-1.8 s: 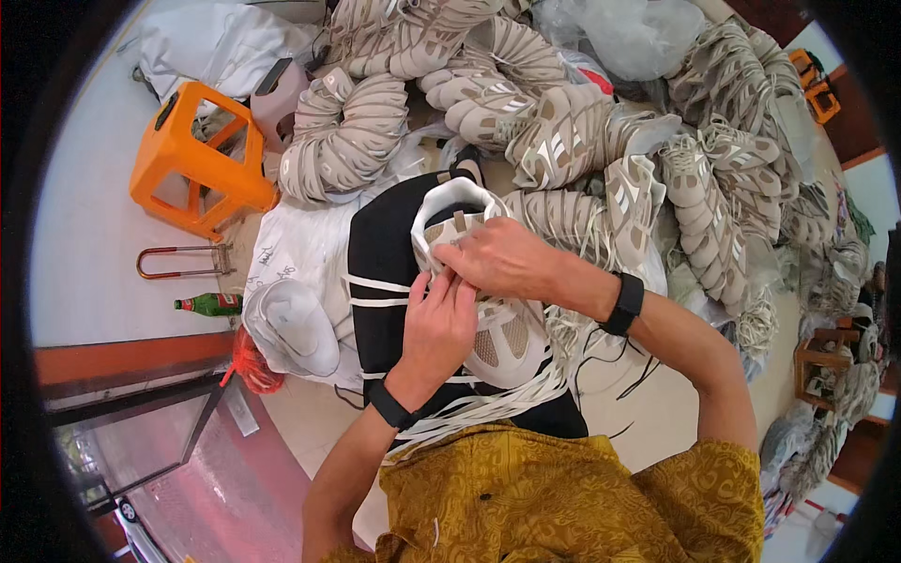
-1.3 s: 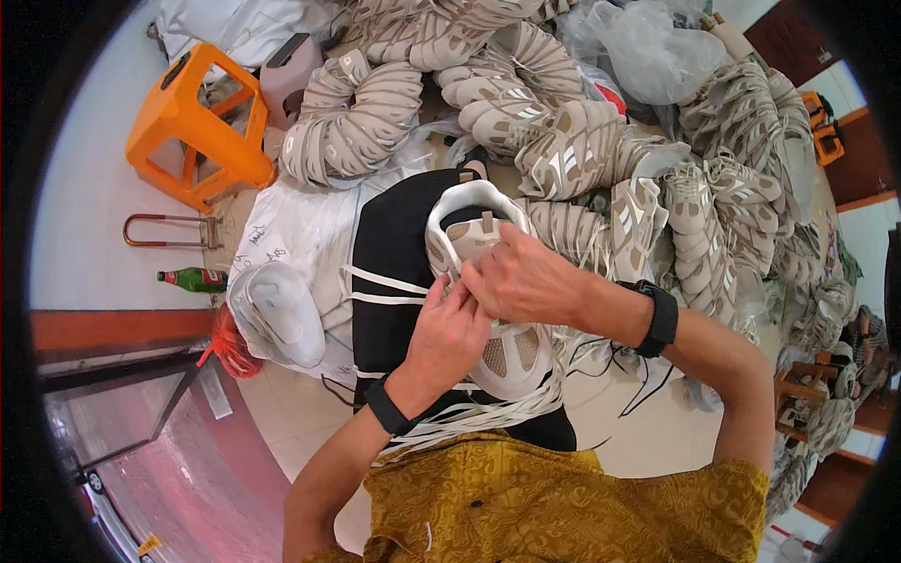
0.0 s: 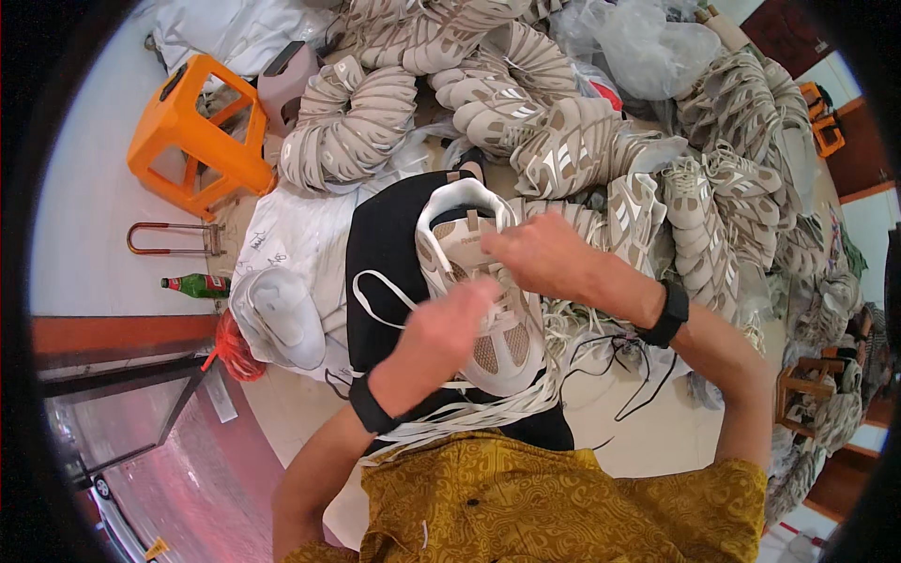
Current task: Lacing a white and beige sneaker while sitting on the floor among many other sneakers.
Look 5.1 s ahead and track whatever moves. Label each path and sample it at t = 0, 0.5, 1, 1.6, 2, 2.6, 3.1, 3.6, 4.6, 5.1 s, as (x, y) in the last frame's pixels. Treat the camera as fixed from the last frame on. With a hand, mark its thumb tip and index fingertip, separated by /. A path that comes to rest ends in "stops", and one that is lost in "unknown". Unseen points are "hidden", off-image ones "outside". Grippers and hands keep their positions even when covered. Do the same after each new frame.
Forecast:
left hand: (478, 310)/(488, 290) (471, 273)/(471, 267) (464, 267)/(463, 262) (441, 274)/(441, 268) (435, 274)/(432, 267) (426, 273)/(433, 262) (178, 245)/(180, 234) (300, 282)/(304, 261) (459, 266)/(472, 258) (459, 253)/(470, 250)
right hand: (515, 257)/(498, 244) (510, 262)/(505, 259) (503, 265)/(505, 258) (527, 250)/(532, 245) (501, 278)/(490, 263) (522, 249)/(524, 246) (662, 132)/(662, 134) (533, 282)/(527, 250) (514, 273)/(509, 261) (500, 277)/(504, 270)

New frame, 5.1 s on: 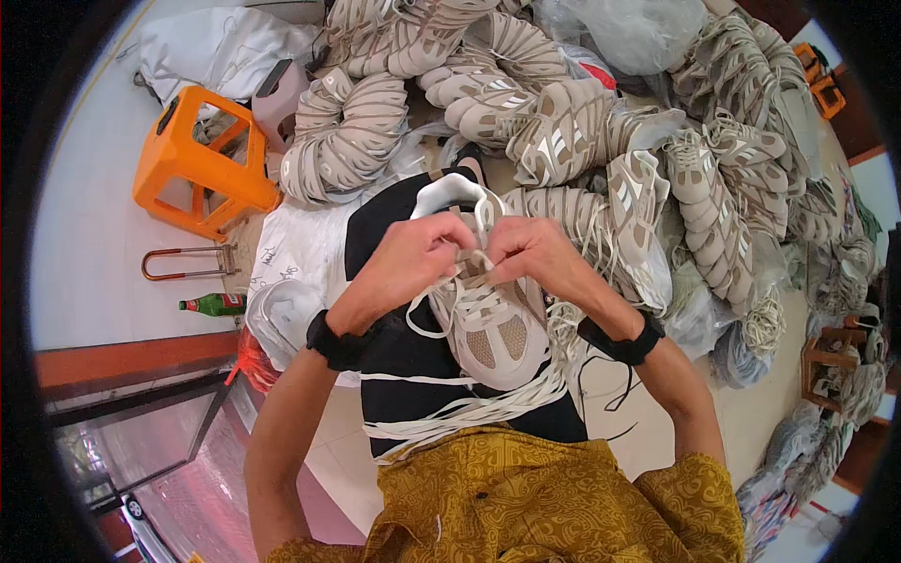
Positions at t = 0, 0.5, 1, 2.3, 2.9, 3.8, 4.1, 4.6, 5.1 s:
white flat shoelace: (472, 273) (474, 275) (474, 276) (457, 275) (458, 273) (473, 264) (476, 265) (477, 260) (487, 260)
left hand: (448, 251)/(460, 247) (445, 266)/(440, 262) (440, 262)/(435, 256) (375, 269)/(373, 270) (344, 264)/(345, 267) (350, 228)/(351, 226) (419, 282)/(411, 268) (447, 272)/(453, 269) (474, 275)/(479, 259)
right hand: (492, 271)/(496, 264) (511, 267)/(513, 266) (493, 259)/(502, 268) (492, 261)/(496, 257) (490, 258)/(491, 255) (512, 229)/(507, 229) (543, 227)/(538, 219) (572, 199)/(570, 195) (675, 175)/(673, 169)

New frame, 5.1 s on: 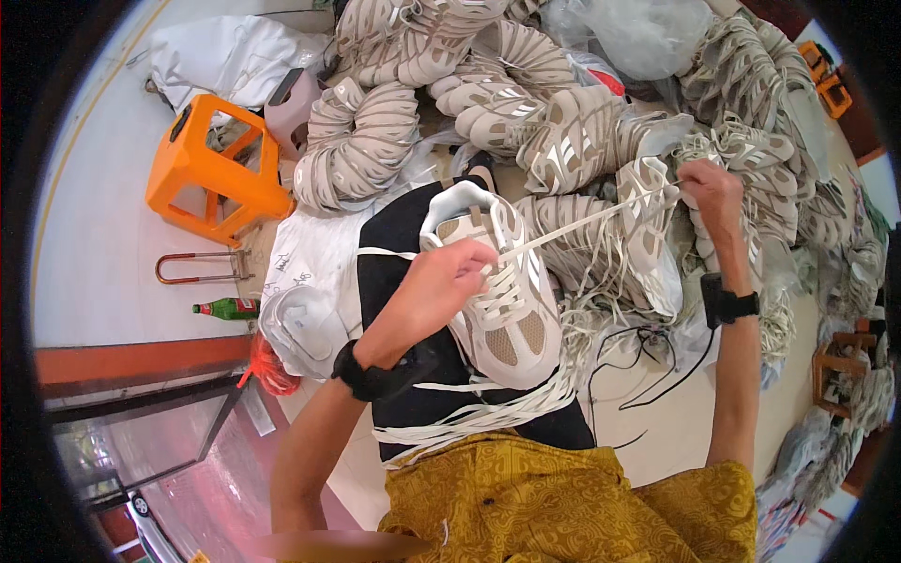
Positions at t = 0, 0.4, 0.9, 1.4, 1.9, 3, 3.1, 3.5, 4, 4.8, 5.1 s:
white and beige sneaker: (493, 286) (492, 285) (491, 285) (490, 283) (493, 282) (485, 290) (484, 292) (485, 291) (486, 290) (476, 297) (488, 291)
white flat shoelace: (496, 269) (493, 269) (495, 271) (516, 251) (490, 267) (472, 289) (472, 290) (471, 294) (485, 282) (473, 287) (489, 276)
left hand: (483, 283)/(487, 267) (464, 261)/(481, 251) (477, 280)/(466, 272) (489, 272)/(489, 263) (462, 272)/(462, 270) (456, 289)/(457, 288) (455, 291)/(458, 291) (456, 285)/(461, 290) (463, 294)/(464, 284) (456, 284)/(456, 285) (470, 284)/(462, 285)
right hand: (682, 181)/(680, 176) (689, 169)/(685, 160) (671, 171)/(668, 164) (684, 166)/(682, 168) (554, 251)/(541, 225) (471, 274)/(465, 262) (475, 274)/(461, 260) (466, 278)/(458, 268) (514, 269)/(507, 256) (508, 287)/(509, 279) (544, 260)/(548, 255)

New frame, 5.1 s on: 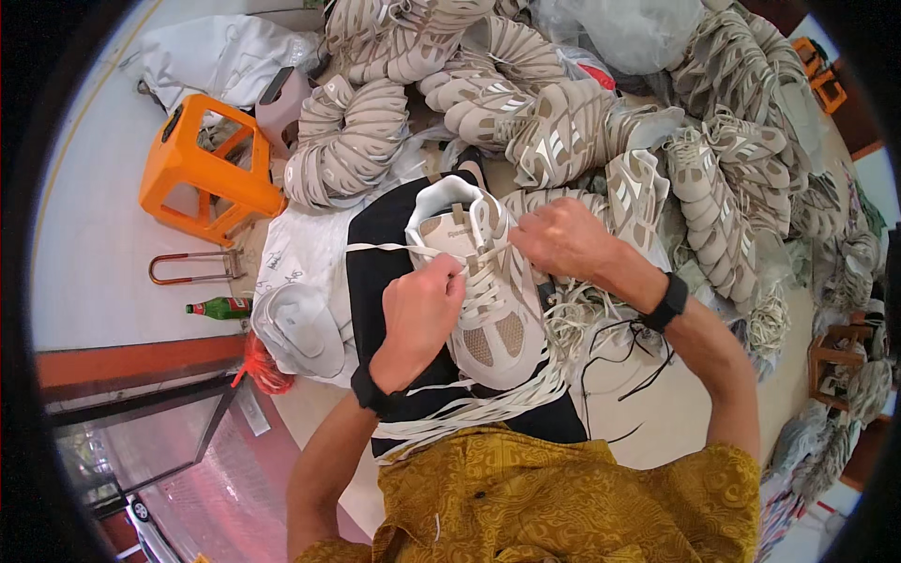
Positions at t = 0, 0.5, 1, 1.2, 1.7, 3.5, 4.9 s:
white flat shoelace: (476, 269) (480, 261) (472, 267) (474, 267) (466, 271) (469, 269) (452, 286)
left hand: (457, 277)/(449, 278) (463, 265)/(462, 252) (434, 257)/(434, 249) (439, 256)/(434, 254) (348, 291)/(348, 293) (242, 289)/(248, 281) (419, 294)/(414, 290)
right hand: (531, 252)/(536, 248) (551, 194)/(557, 197) (539, 202)/(544, 205) (540, 205)/(540, 205) (629, 166)/(609, 144) (687, 176)/(683, 169) (488, 257)/(485, 251)

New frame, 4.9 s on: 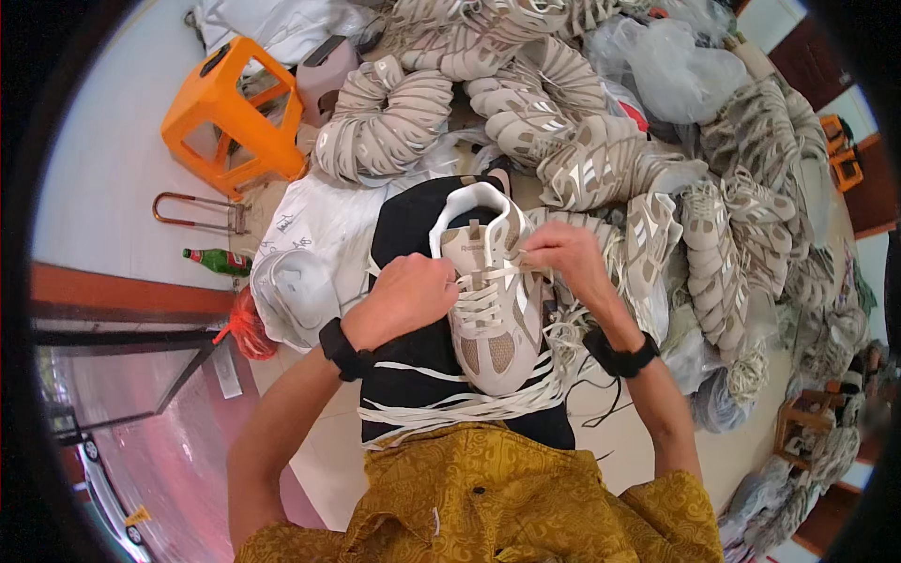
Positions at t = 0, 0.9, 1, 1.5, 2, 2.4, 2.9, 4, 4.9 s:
white flat shoelace: (481, 281) (506, 285) (510, 288) (498, 288) (491, 274) (491, 257) (494, 264) (494, 267) (496, 275)
left hand: (447, 283)/(441, 279) (504, 256)/(501, 260) (507, 258)/(506, 262) (501, 260)/(499, 260) (458, 259)/(467, 266) (288, 217)/(305, 198) (210, 241)/(212, 232) (398, 226)/(402, 216) (479, 260)/(483, 245)
right hand: (523, 261)/(520, 255) (530, 271)/(530, 266) (529, 269)/(531, 259) (528, 264)/(515, 229) (501, 288)/(497, 263) (666, 185)/(652, 184) (747, 186)/(737, 180) (620, 230)/(611, 221) (522, 269)/(526, 265)

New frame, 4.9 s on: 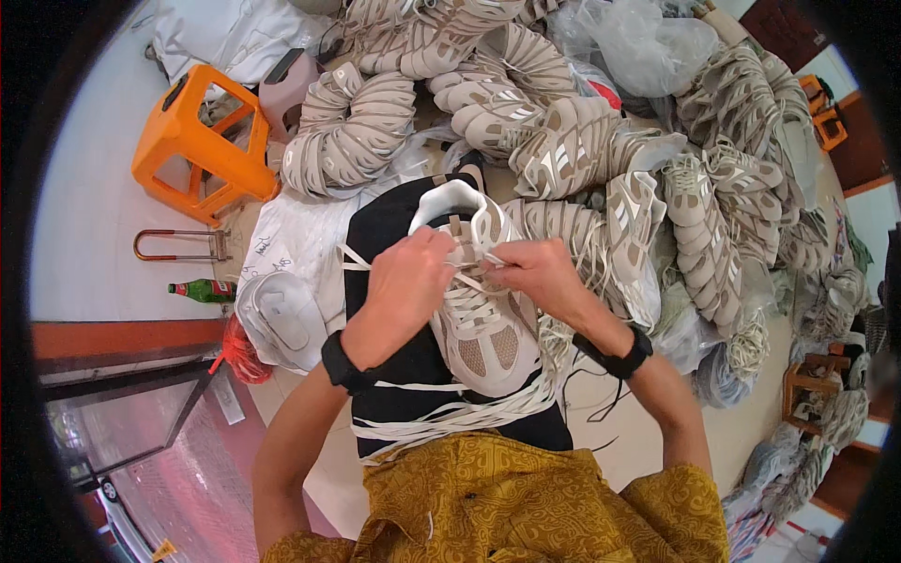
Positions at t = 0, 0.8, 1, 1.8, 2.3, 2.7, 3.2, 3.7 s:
left hand: (449, 269)/(451, 252) (442, 248)/(441, 242) (443, 236)/(442, 230) (456, 260)/(454, 250) (448, 259)/(450, 258) (447, 256)/(449, 256) (447, 255)/(445, 256) (466, 256)/(462, 253)
right hand: (495, 273)/(499, 267) (487, 275)/(490, 269) (491, 266)/(495, 260) (506, 289)/(509, 272) (513, 280)/(513, 272) (501, 276)/(504, 264) (500, 273)/(504, 263) (501, 266)/(502, 263)

